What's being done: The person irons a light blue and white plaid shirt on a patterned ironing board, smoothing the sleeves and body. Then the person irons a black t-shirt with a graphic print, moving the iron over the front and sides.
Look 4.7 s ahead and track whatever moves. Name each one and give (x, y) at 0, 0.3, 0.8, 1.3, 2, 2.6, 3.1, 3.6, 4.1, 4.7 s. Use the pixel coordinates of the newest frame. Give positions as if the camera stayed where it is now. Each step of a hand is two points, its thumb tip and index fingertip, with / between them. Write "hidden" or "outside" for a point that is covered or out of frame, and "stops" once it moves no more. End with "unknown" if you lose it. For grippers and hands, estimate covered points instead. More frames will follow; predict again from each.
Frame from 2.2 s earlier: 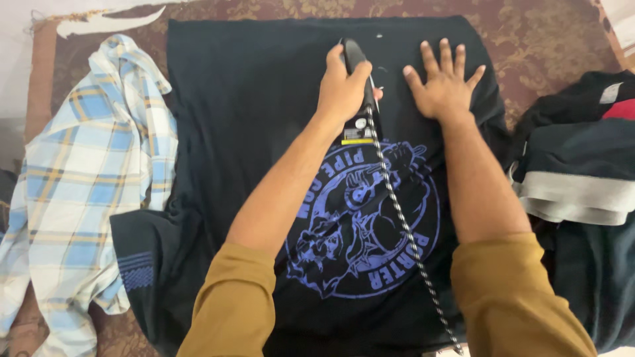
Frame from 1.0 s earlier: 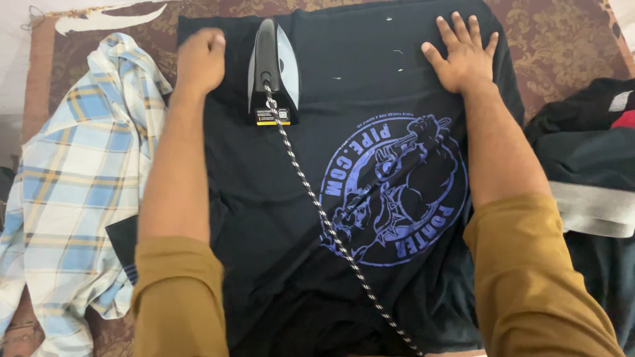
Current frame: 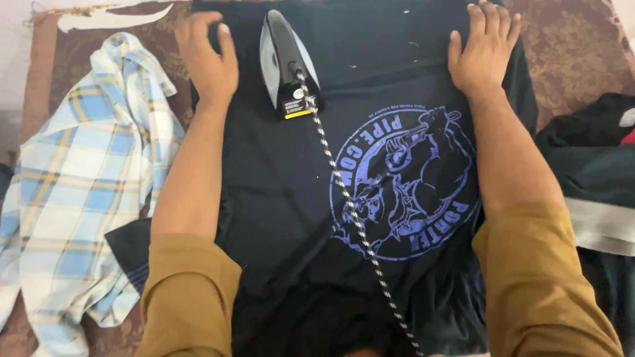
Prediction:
black and grey corded iron: (288, 65) (288, 65) (301, 96) (366, 132) (322, 153) (302, 159) (275, 169) (254, 166) (220, 168) (226, 156)
black t-shirt with purple graphic: (349, 154) (344, 160) (344, 160) (342, 191) (336, 205) stops
left hand: (227, 30)/(218, 16) (256, 95)/(250, 77) (259, 134)/(244, 103) (325, 335)/(352, 262) (267, 162)/(254, 122) (225, 157)/(217, 127) (267, 162)/(248, 136) (257, 177)/(222, 131) (213, 182)/(166, 130) (216, 160)/(184, 121)
right hand: (451, 40)/(468, 8) (357, 41)/(355, 34) (336, 82)/(313, 52) (398, 133)/(383, 102) (343, 166)/(333, 118) (325, 170)/(313, 132) (312, 176)/(295, 149) (343, 154)/(343, 126) unknown

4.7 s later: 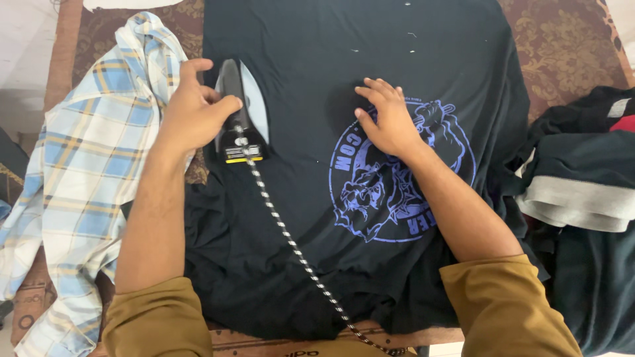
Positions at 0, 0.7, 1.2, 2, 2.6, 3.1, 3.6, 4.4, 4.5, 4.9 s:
black and grey corded iron: (241, 111) (351, 140) (337, 88) (337, 88) (337, 88) (337, 88) (337, 88) (365, 126) (378, 122) (405, 128)
black t-shirt with purple graphic: (352, 140) (352, 140) (345, 129) (344, 85) (337, 93) (337, 106) (339, 98) stops
left hand: (234, 104)/(206, 65) (296, 131)/(298, 118) (271, 94)/(249, 65) (277, 33)/(244, 7) (326, 231)/(333, 205) (309, 266)/(327, 230) (315, 159)/(311, 145) (295, 115)/(284, 79) (296, 118)/(284, 78) (294, 121)/(283, 79)
right hand: (357, 113)/(357, 89) (369, 123)/(355, 112) (435, 70)/(451, 43) (440, 27)/(457, 5) (414, 223)/(416, 213) (485, 267)/(489, 249) (421, 101)/(422, 85) (369, 122)/(359, 71) (377, 121)/(369, 75) (408, 122)/(394, 88)

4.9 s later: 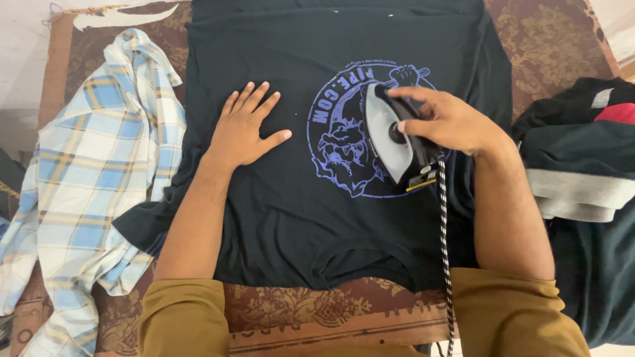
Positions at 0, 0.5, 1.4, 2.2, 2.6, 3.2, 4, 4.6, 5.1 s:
black and grey corded iron: (400, 136) (382, 172) (383, 207) (383, 210) (396, 133) (420, 141) (420, 141) (439, 136) (466, 148)
right hand: (403, 132)/(387, 98) (400, 169)/(368, 139) (405, 209)/(363, 191) (406, 212)/(365, 194) (398, 132)/(398, 70) (483, 105)/(496, 81) (496, 97)/(508, 86) (437, 127)/(436, 92) (467, 140)/(464, 125)

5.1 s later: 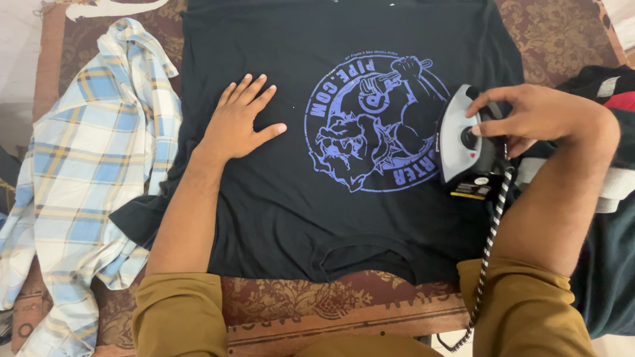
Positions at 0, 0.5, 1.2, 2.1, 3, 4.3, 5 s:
black and grey corded iron: (470, 141) (435, 143) (386, 224) (380, 207) (381, 205) (385, 225) (298, 214)
left hand: (283, 128)/(271, 88) (284, 129)/(273, 88) (283, 128)/(272, 87) (370, 273)/(368, 269) (383, 277)/(382, 271) (309, 266)/(308, 264) (234, 250)/(225, 151)
right hand: (471, 132)/(469, 117) (442, 157)/(418, 104) (410, 242)/(354, 215) (394, 223)/(357, 183) (397, 220)/(359, 185) (400, 236)/(359, 214) (299, 226)/(282, 173)

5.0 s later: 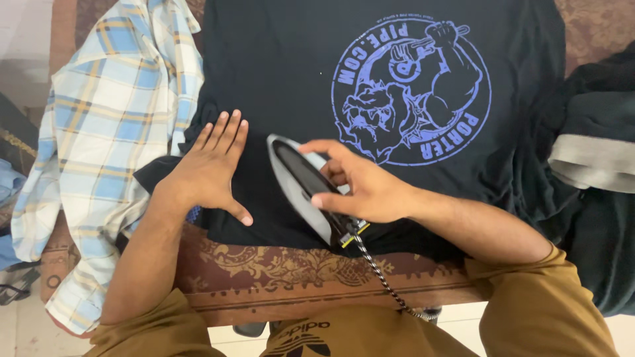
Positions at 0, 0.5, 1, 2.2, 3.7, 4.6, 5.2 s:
black and grey corded iron: (314, 192) (306, 189) (400, 116) (478, 72) (283, 165) (293, 181) (457, 121)
left hand: (247, 224)/(243, 122) (244, 226)/(235, 124) (204, 170)/(171, 146) (258, 187)/(251, 154) (239, 88)/(249, 80) (248, 99)/(253, 80) (302, 127)/(304, 94)
right hand: (318, 204)/(303, 148) (308, 199)/(291, 153) (396, 117)/(383, 74) (476, 59)/(493, 9) (276, 158)/(260, 126) (283, 167)/(266, 139) (495, 117)/(486, 59)

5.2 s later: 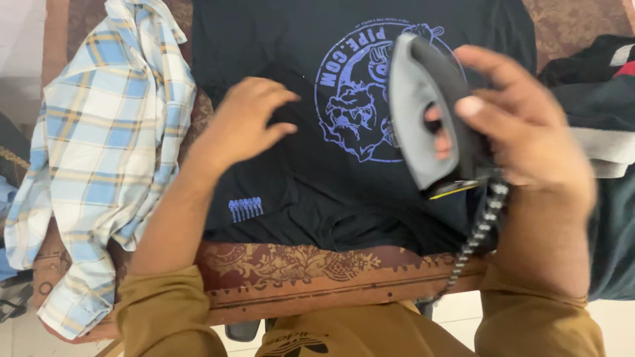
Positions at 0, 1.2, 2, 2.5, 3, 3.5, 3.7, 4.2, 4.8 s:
black and grey corded iron: (439, 117) (358, 151) stops
black t-shirt with purple graphic: (345, 81) (365, 84) (381, 87) (380, 86) (391, 84) (375, 84) (372, 85) (372, 79) (376, 73)
left hand: (291, 130)/(292, 98) (501, 105)/(529, 96) (507, 122)/(516, 125) (521, 98)/(526, 106) (484, 101)/(482, 105) (449, 91)/(447, 91) (445, 106)/(455, 115) (417, 109)/(426, 104) (390, 132)/(404, 118)
right hand: (471, 111)/(460, 58) (530, 154)/(532, 146) (470, 213)/(478, 196) (550, 190)/(559, 182) (504, 212)/(514, 190) (505, 213)/(506, 186) (463, 198)/(478, 175) (440, 191)/(427, 171) (378, 157)/(378, 142)

